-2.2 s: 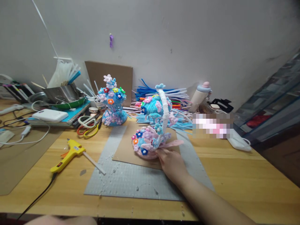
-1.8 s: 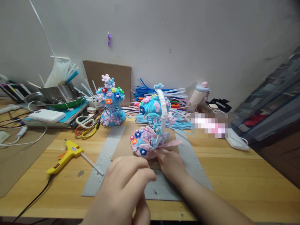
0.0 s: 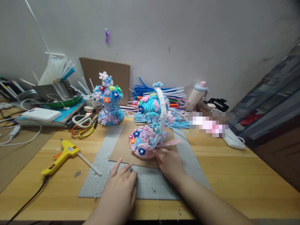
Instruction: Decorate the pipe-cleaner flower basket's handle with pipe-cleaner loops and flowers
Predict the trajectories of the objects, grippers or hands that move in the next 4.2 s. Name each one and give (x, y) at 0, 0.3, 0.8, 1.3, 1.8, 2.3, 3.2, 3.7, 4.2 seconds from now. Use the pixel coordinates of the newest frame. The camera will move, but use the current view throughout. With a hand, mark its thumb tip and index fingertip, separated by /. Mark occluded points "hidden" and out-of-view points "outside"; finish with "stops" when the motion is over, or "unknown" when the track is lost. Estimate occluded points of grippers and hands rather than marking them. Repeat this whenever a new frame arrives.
pink pipe-cleaner flower: (156, 104) (156, 104) (156, 104) (156, 104) (155, 105) (162, 104) (164, 106) (164, 102) (162, 103)
left hand: (131, 184)/(138, 182) (131, 183)/(138, 182) (131, 184)/(137, 183) (135, 132)/(140, 127) (156, 105)/(157, 102) (167, 100)/(164, 99) (166, 102)/(165, 99) (169, 94)/(163, 97) (168, 107)/(157, 108)
right hand: (156, 154)/(152, 152) (157, 154)/(152, 152) (158, 153)/(155, 149) (187, 117)/(185, 117) (164, 108)/(164, 101) (162, 110)/(160, 111) (160, 110)/(159, 112) (170, 106)/(162, 108) (171, 114)/(165, 112)

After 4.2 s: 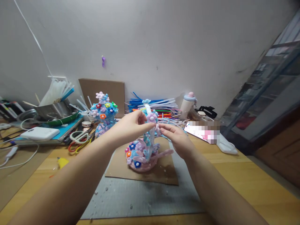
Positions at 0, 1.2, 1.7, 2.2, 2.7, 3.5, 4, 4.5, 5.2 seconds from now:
left hand: (155, 123)/(146, 124) (151, 129)/(142, 135) (151, 125)/(138, 131) (150, 126)/(139, 133) (139, 125)/(142, 124) (147, 143)/(145, 143) (153, 143)/(151, 144) (150, 145)/(145, 141) (125, 212)/(123, 199)
right hand: (159, 128)/(155, 126) (154, 135)/(156, 134) (151, 134)/(153, 133) (151, 134)/(153, 134) (160, 132)/(158, 126) (152, 149)/(152, 143) (152, 146)/(149, 144) (155, 151)/(156, 141) (168, 219)/(162, 207)

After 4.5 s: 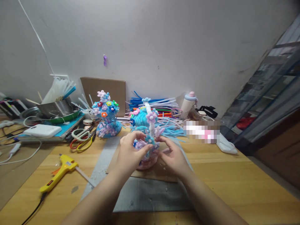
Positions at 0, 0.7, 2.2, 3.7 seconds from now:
clear beaded string: (150, 202) (150, 202) (98, 146) (151, 140)
left hand: (150, 143)/(146, 139) (125, 208)/(123, 195) (42, 141)/(46, 127) (132, 131)/(129, 132)
right hand: (155, 148)/(156, 139) (166, 215)/(162, 203) (127, 155)/(125, 157) (179, 148)/(175, 148)

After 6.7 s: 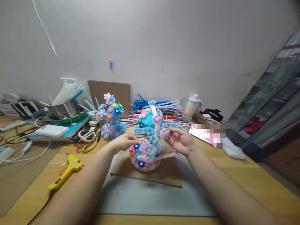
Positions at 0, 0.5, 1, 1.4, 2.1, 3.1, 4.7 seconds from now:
left hand: (142, 141)/(137, 145) (147, 148)/(144, 150) (149, 141)/(146, 141) (147, 141)/(146, 140) (127, 156)/(129, 155) (151, 144)/(147, 147) (152, 137)/(151, 136)
right hand: (169, 129)/(170, 129) (168, 129)/(169, 129) (168, 130)/(170, 130) (168, 133)/(170, 130) (170, 131)/(175, 129) (168, 125)/(170, 122) (171, 128)/(174, 126)

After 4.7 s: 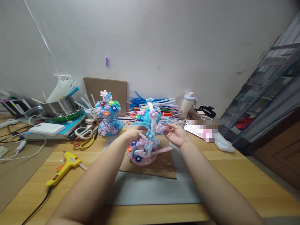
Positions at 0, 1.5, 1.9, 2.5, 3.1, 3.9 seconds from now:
clear beaded string: (164, 131) (170, 134) (163, 132) (178, 122) (194, 87) (248, 118)
left hand: (149, 133)/(148, 132) (150, 138)/(151, 134) (157, 134)/(155, 128) (144, 136)/(144, 133) (153, 153)/(149, 146) (160, 171)/(162, 156)
right hand: (166, 124)/(169, 123) (169, 130)/(171, 130) (163, 132)/(162, 127) (185, 114)/(182, 118) (206, 84)/(203, 88) outside

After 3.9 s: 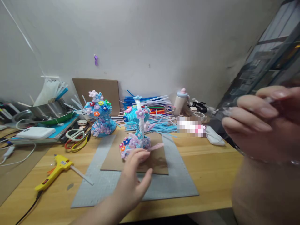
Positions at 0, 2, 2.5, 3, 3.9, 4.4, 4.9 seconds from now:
clear beaded string: (225, 112) (207, 186) (205, 181) (216, 169) (214, 160) (209, 183) (206, 175)
left hand: (148, 169)/(149, 154) (147, 155)/(144, 155) (144, 153)/(143, 154) (145, 155)/(142, 156) (144, 152)/(141, 154) (145, 153)/(142, 154) (139, 153)/(137, 156)

